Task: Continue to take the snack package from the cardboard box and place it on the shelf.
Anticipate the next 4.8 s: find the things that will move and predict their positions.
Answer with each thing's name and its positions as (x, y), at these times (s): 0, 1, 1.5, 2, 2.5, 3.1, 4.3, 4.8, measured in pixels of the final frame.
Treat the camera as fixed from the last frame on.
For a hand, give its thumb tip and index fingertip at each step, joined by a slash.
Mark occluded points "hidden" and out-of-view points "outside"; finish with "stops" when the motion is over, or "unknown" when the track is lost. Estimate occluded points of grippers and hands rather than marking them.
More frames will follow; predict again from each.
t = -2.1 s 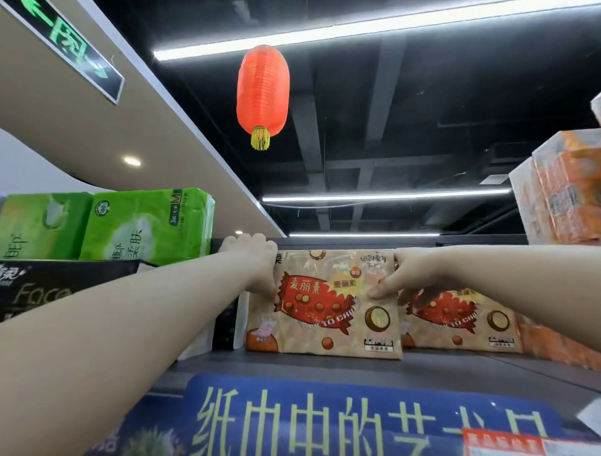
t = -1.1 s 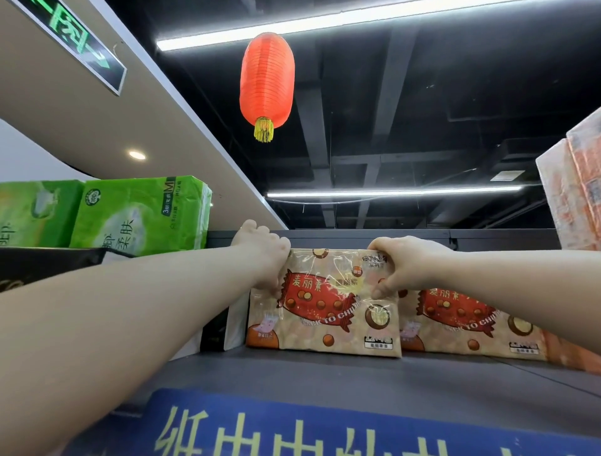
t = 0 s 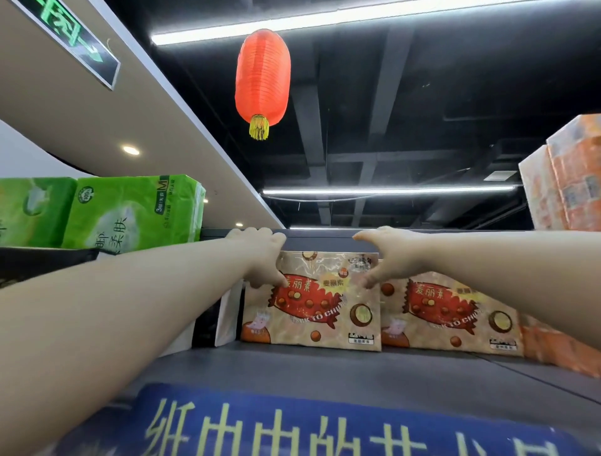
beige package with red candy print: (313, 299) (306, 282) stops
left hand: (289, 282)/(283, 238) (405, 395)/(335, 285) unknown
right hand: (354, 283)/(349, 230) (578, 384)/(483, 274) unknown

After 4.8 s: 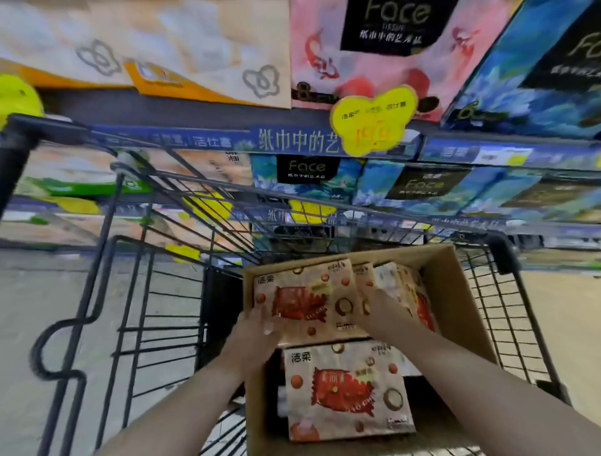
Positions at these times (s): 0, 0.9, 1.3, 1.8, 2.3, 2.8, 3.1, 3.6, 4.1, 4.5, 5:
beige package with red candy print: (306, 303) (323, 306) (319, 305) (330, 289) (235, 311) hidden hidden hidden hidden hidden hidden
left hand: (283, 329)/(269, 319) (300, 314)/(267, 308) (296, 321)/(277, 310) (297, 316)/(272, 298) (166, 412)/(67, 395) unknown
right hand: (345, 308)/(350, 281) (362, 307)/(366, 291) (359, 303)/(367, 278) (388, 294)/(389, 265) (335, 277)/(315, 202) unknown

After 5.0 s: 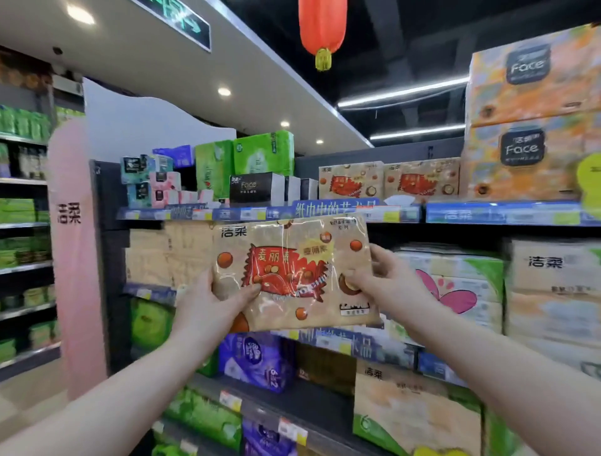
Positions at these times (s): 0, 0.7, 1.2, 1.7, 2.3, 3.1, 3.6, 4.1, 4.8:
beige package with red candy print: (294, 274) (381, 146) (396, 166) (388, 178) (415, 176) (416, 180) (417, 180) (406, 177) (406, 177)
left hand: (260, 286)/(234, 266) (357, 157)/(334, 146) (373, 171)/(364, 141) (374, 159)/(367, 152) (362, 158)/(358, 152) (362, 163)/(358, 158) (363, 165)/(358, 160) (358, 162)/(353, 149) (369, 179)/(364, 165)
right hand: (343, 272)/(345, 248) (409, 147)/(412, 132) (419, 162)/(432, 153) (394, 173)/(391, 146) (419, 170)/(421, 153) (416, 174)/(418, 159) (415, 175)/(420, 156) (395, 159)/(397, 144) (401, 178)/(406, 165)

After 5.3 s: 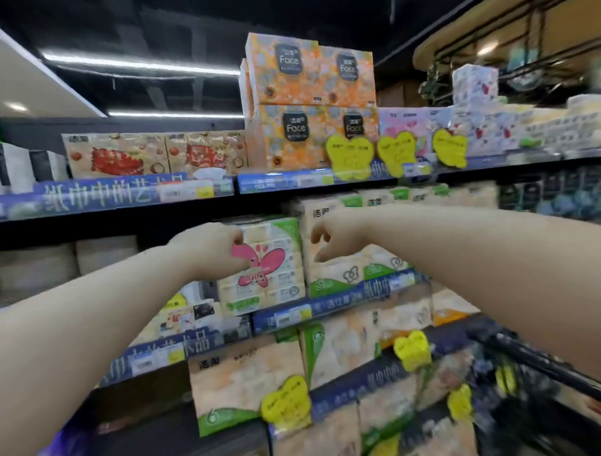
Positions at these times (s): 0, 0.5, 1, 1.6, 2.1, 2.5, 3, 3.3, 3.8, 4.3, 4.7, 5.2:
left hand: (255, 259)/(242, 240) (547, 308)/(508, 278) outside outside outside outside outside outside outside outside outside outside
right hand: (310, 258)/(312, 241) outside outside outside outside outside outside outside outside outside outside outside

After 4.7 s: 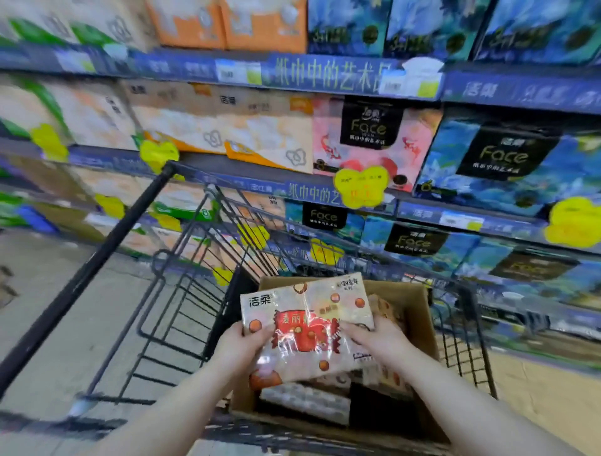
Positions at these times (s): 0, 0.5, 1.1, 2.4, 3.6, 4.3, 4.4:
beige package with red candy print: (308, 330) (175, 307) outside outside outside outside outside
left hand: (273, 328)/(264, 329) (99, 338)/(93, 336) outside outside outside outside outside
right hand: (337, 325)/(342, 325) (211, 286)/(223, 285) outside outside outside outside outside

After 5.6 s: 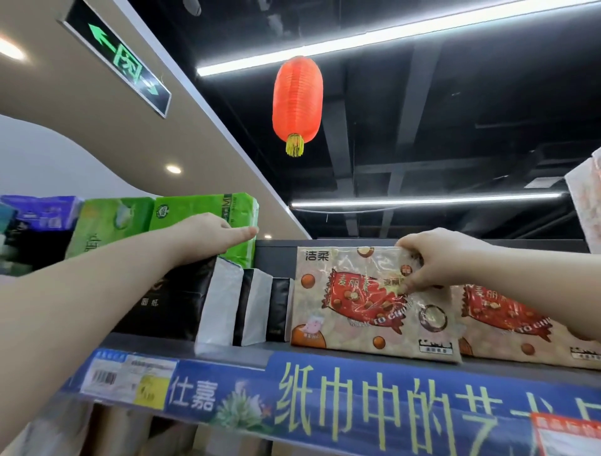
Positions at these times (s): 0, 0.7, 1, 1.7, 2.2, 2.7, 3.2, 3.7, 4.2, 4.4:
beige package with red candy print: (372, 301) (362, 300) (361, 298) (462, 302) (462, 302) (462, 302) (462, 302) hidden hidden hidden
left hand: (258, 226)/(232, 250) (257, 241)/(239, 268) (251, 232)/(249, 222) (305, 238)/(284, 220) (468, 298)/(405, 260) unknown
right hand: (391, 288)/(390, 243) (383, 294)/(384, 253) (382, 292)/(383, 240) (458, 294)/(439, 236) (579, 322)/(526, 253) unknown

